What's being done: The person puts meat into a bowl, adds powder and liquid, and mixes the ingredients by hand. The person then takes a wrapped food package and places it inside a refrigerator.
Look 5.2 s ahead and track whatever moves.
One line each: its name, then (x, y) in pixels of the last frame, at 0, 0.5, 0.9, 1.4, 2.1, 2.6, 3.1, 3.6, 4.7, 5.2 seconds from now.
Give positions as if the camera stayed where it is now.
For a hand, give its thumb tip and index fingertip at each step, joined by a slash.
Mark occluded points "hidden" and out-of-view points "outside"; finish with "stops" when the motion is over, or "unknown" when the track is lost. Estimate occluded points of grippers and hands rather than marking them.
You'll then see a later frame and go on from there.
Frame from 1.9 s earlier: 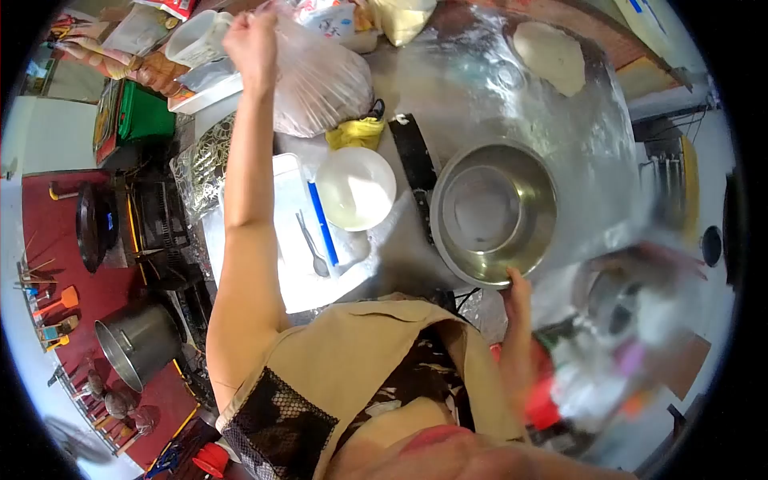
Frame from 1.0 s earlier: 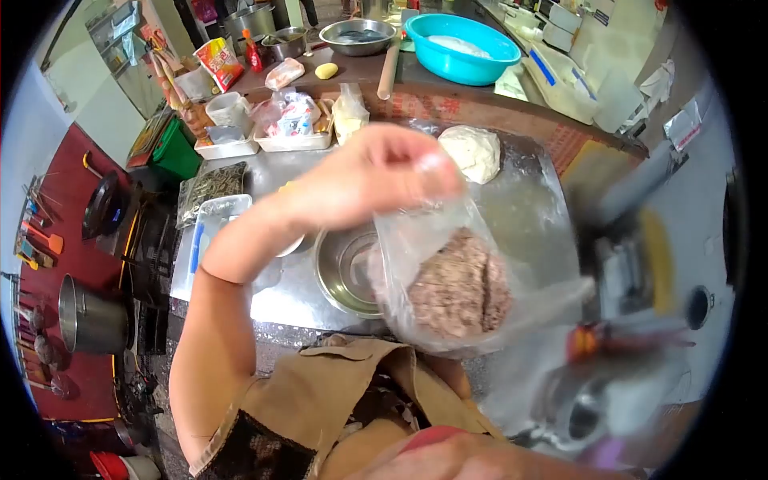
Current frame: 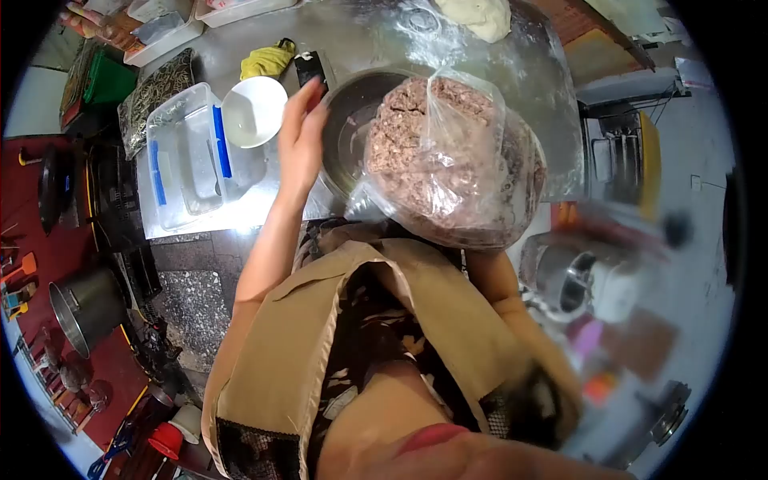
clear plastic meat bag: (454, 158) (414, 143) (407, 128) (413, 106) (424, 107) (417, 91) (391, 100) (368, 108) hidden hidden
lump of minced meat: (449, 161) (410, 157) (384, 148) (395, 132) stops
left hand: (344, 117)/(339, 97) (385, 91)/(389, 98) (413, 59)/(410, 65) (487, 139)/(481, 139) (441, 61)/(447, 68) outside/(491, 22) unknown
right hand: (462, 176)/(456, 156) (443, 115)/(436, 114) (386, 106)/(414, 100) (391, 113)/(400, 97) (420, 112)/(401, 101) (419, 97)/(399, 111) unknown

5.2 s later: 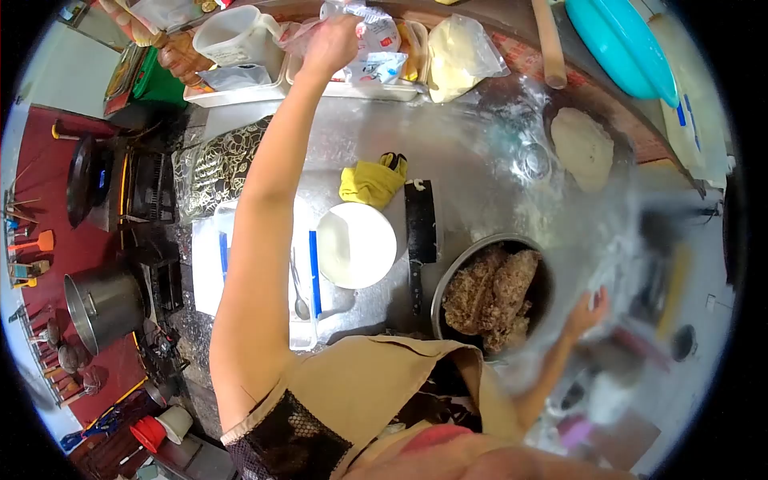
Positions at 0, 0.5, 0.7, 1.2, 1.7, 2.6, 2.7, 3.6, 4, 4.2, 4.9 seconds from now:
yellow and white sodium cyclamate bag: (410, 52) (410, 52) (410, 52) (410, 52) (404, 62) (487, 82) (544, 187) (601, 376) (588, 353) (584, 354) (573, 359)
clear zip bag with red stripe: (296, 40) (311, 54) (309, 63) (300, 53) (300, 53) (300, 53) hidden hidden hidden hidden hidden
crumpled white printed packet: (368, 29) (360, 32) (360, 32) (364, 27) (353, 24) (384, 20) hidden hidden hidden hidden hidden
left hand: (345, 29)/(350, 20) (293, 34)/(296, 26) (300, 84)/(305, 84) (374, 61)/(366, 57) (406, 32)/(402, 31) outside (618, 59)/(621, 65) (585, 358)/(585, 353) (530, 314)/(536, 305) (495, 299)/(503, 294) (460, 292)/(464, 289)
right hand: (589, 294)/(603, 288) (579, 289)/(588, 278) (576, 288)/(585, 275) (566, 264)/(571, 252) (552, 263)/(556, 252) (514, 271)/(512, 265) (526, 264)/(506, 237) (582, 388)/(594, 369) (574, 391)/(589, 379) (569, 393)/(586, 381) (561, 394)/(578, 384)

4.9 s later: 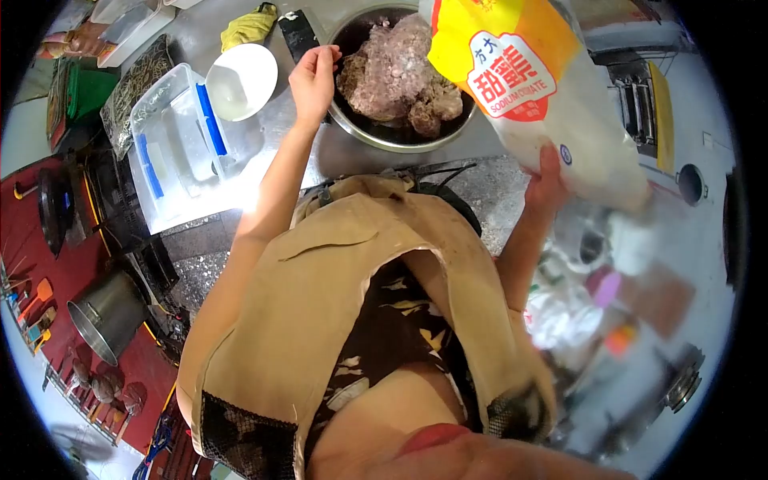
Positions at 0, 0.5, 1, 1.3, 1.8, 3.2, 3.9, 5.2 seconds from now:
yellow and white sodium cyclamate bag: (528, 91) (498, 83) (506, 85) (511, 86) (528, 92) (516, 86) (582, 117) (559, 98)
left hand: (327, 49)/(337, 51) (346, 59)/(348, 57) stops
right hand: (538, 141)/(560, 131) (522, 133)/(546, 121) (523, 137)/(551, 124) (529, 135)/(555, 125) (538, 140)/(560, 128) (532, 134)/(555, 121) (579, 154)/(601, 146) (554, 128)/(566, 115)

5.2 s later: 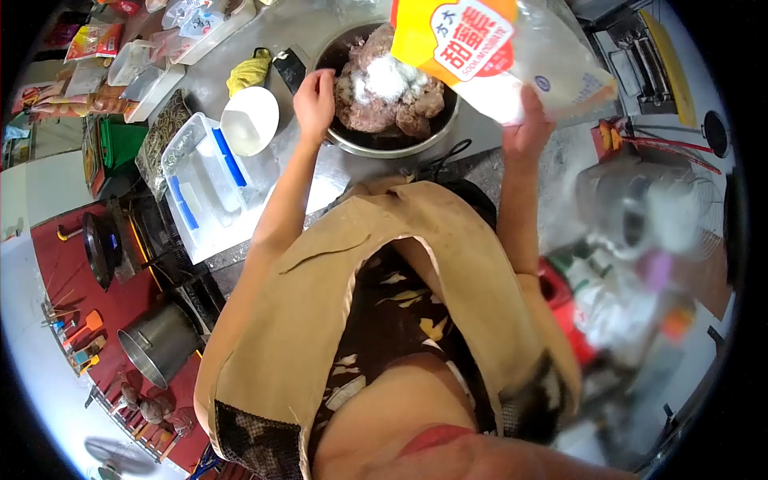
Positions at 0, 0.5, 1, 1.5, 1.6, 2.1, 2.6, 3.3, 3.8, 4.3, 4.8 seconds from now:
large steel mixing bowl: (386, 88) (386, 88) (386, 88) (386, 88) (386, 88) (386, 88) (386, 88) (387, 88) (331, 147) (190, 313) (144, 261)
lump of minced meat: (386, 85) (386, 85) (386, 85) (386, 85) (386, 85) (386, 85) (386, 85) (384, 89) (339, 147) (191, 311) (145, 257)
yellow and white sodium cyclamate bag: (494, 50) outside outside outside outside (210, 23) outside (178, 5) (187, 13) hidden hidden
left hand: (330, 71)/(333, 67) outside unknown
right hand: (524, 91)/(536, 73) (499, 51)/(475, 37) unknown

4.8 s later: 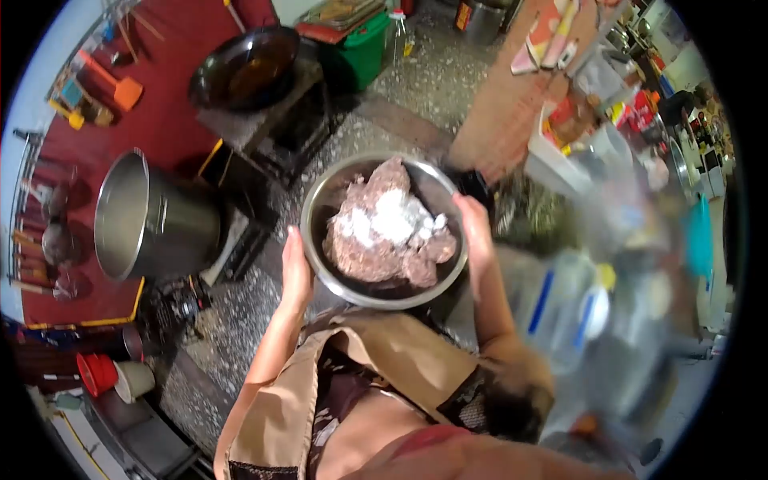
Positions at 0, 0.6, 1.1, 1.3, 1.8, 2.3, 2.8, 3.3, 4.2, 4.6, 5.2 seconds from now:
large steel mixing bowl: (384, 230) (342, 38) outside outside outside (585, 8) (597, 61) (597, 80) stops
lump of minced meat: (386, 227) (345, 38) outside outside outside (584, 7) (596, 59) (596, 78) stops
left hand: (287, 231)/(311, 226) (281, 33)/(300, 41) outside outside outside outside (597, 51)/(593, 52) (582, 41)/(581, 43) (608, 43)/(609, 46) (619, 26)/(619, 28) (606, 46)/(606, 49)
right hand: (457, 195)/(452, 203) (390, 24)/(391, 35) (502, 7)/(498, 11) outside outside (601, 25)/(597, 25) (603, 71)/(598, 72) (599, 104)/(601, 109) (615, 44)/(616, 47) (616, 52)/(617, 55) (613, 50)/(612, 51)

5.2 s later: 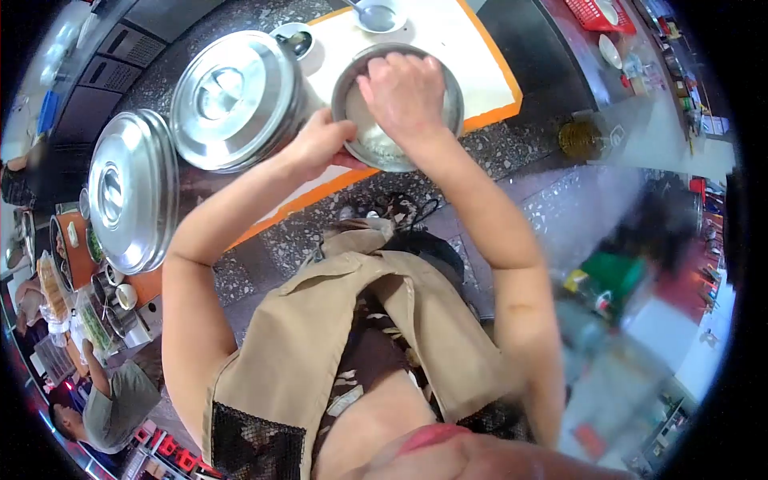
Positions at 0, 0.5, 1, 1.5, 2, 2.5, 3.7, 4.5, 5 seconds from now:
small steel bowl of white granules: (396, 108) (427, 49) (401, 53) (401, 46) (392, 44) (390, 49) (304, 338) (98, 231) hidden
small metal spoon: hidden hidden (389, 56) (388, 50) (399, 57) (400, 64) (315, 283) hidden hidden
left hand: (356, 132)/(363, 125) (377, 85)/(350, 67) (358, 85)/(329, 66) (362, 73)/(333, 52) (355, 76)/(322, 54) (352, 77)/(322, 61) (331, 300)/(323, 289) (132, 217)/(133, 211) (187, 260)/(193, 257)
right hand: (372, 82)/(375, 86) (409, 62)/(406, 58) (403, 61)/(398, 58) (412, 57)/(405, 55) (423, 62)/(416, 59) (426, 69)/(419, 64) (352, 272)/(315, 267) (162, 221)/(153, 219) (450, 144)/(458, 145)

